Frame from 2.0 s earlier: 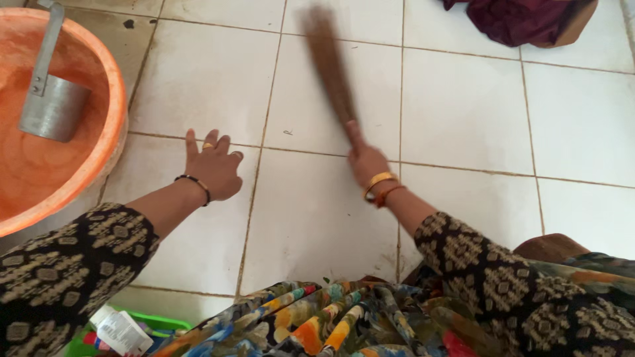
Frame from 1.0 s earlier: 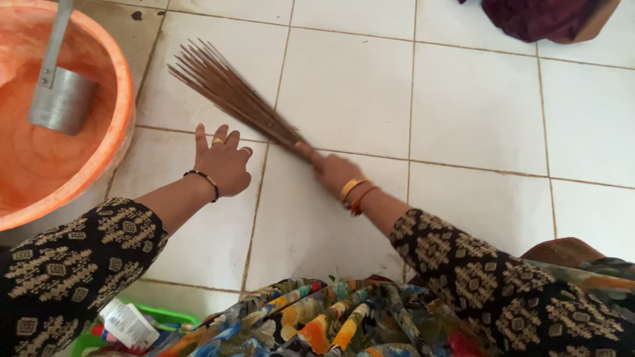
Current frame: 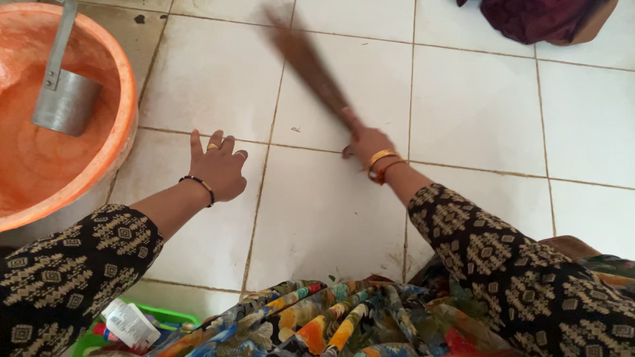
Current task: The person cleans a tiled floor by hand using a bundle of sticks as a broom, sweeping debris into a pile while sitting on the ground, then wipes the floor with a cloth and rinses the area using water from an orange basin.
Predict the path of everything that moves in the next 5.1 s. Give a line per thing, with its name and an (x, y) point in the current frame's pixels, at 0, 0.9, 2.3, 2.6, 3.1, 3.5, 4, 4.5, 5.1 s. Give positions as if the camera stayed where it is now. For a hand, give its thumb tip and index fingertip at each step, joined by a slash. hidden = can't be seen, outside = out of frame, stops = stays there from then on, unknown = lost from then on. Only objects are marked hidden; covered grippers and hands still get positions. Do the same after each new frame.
brown stick broom: (319, 81) (394, 80) (338, 105) (413, 101) (366, 103) (386, 98) (343, 105) (385, 96) (271, 142)
right hand: (353, 140)/(348, 108) (413, 147)/(417, 116) (369, 185)/(366, 149) (425, 167)/(433, 135) (377, 188)/(384, 152) (412, 169)/(414, 131) (367, 186)/(366, 150) (398, 166)/(403, 133) (342, 200)/(324, 171)

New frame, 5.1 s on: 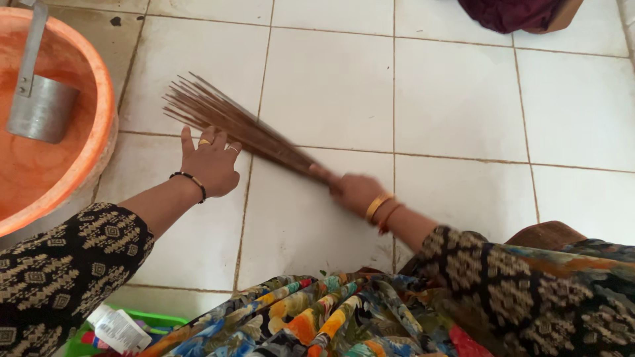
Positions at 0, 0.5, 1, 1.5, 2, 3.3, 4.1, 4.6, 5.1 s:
brown stick broom: (259, 138) (310, 86) (258, 118) (243, 121) (294, 69) (304, 57) (334, 76) (279, 99) (353, 80)
left hand: (226, 173)/(235, 146) (225, 173)/(234, 146) (223, 174)/(232, 146) (224, 172)/(233, 146) (220, 176)/(230, 151) (214, 178)/(223, 153) (220, 170)/(231, 147) stops
right hand: (333, 192)/(313, 165) (331, 159)/(331, 122) (325, 179)/(306, 138) (312, 172)/(290, 143) (329, 137)/(324, 101) (326, 116)/(324, 81) (353, 145)/(355, 109) (343, 161)/(331, 128) (366, 158)/(371, 122)

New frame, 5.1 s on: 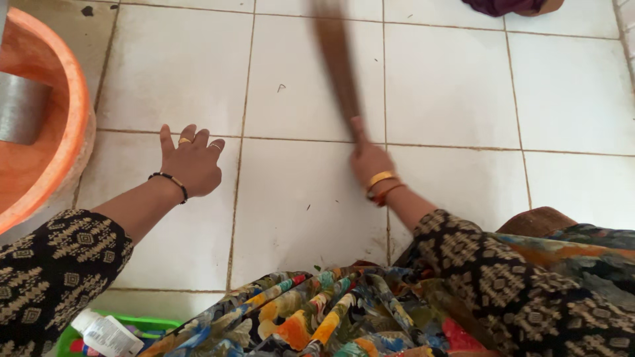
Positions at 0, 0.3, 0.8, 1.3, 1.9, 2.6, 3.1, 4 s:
brown stick broom: (341, 71) (256, 110) (385, 58) (257, 110) (310, 92) (404, 62) (280, 105) (252, 122)
right hand: (357, 151)/(361, 114) (321, 179)/(303, 145) (388, 133)/(402, 94) (317, 175)/(303, 143) (339, 166)/(336, 129) (403, 139)/(414, 105) (336, 174)/(319, 140) (314, 186)/(299, 153)

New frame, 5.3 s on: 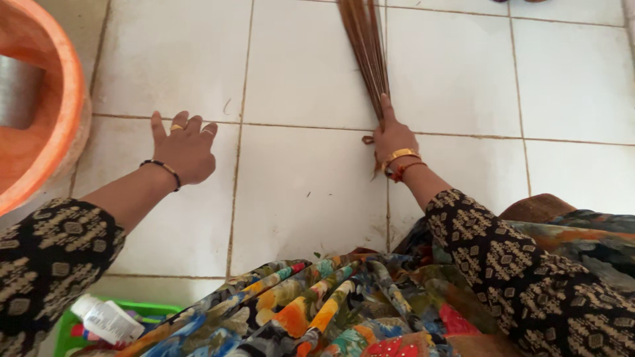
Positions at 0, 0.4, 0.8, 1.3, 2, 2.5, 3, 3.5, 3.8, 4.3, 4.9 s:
brown stick broom: (370, 54) (251, 99) (357, 54) (338, 65) (291, 48) (220, 88) (207, 90) (260, 46) (206, 81) (221, 47) (221, 76)
left hand: (199, 155)/(210, 127) (200, 154)/(211, 126) (200, 155)/(210, 127) (205, 155)/(214, 124) (203, 157)/(207, 125) (200, 157)/(206, 124) (200, 156)/(206, 125) (197, 157)/(205, 127) (195, 157)/(203, 128) (190, 152)/(191, 118) (184, 163)/(188, 123)
right hand: (380, 127)/(389, 91) (322, 161)/(304, 127) (382, 126)/(384, 92) (357, 144)/(358, 106) (314, 120)/(310, 80) (296, 132)/(269, 105) (266, 154)/(247, 121) (298, 107)/(291, 72) (275, 134)/(247, 103) (278, 102)/(260, 69) (272, 131)/(257, 97)

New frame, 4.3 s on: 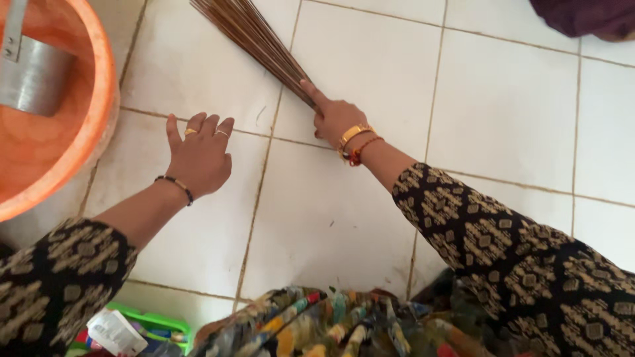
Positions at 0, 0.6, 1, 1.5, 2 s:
brown stick broom: (269, 52) (263, 79) (276, 146) (304, 154) (276, 145)
left hand: (220, 156)/(226, 120) (212, 168)/(222, 127) (226, 193)/(235, 151) (237, 120)/(241, 76) (287, 178)/(245, 169)
right hand: (318, 117)/(305, 79) (305, 143)/(296, 106) (345, 202)/(329, 168) (363, 208)/(343, 177) (346, 203)/(322, 173)

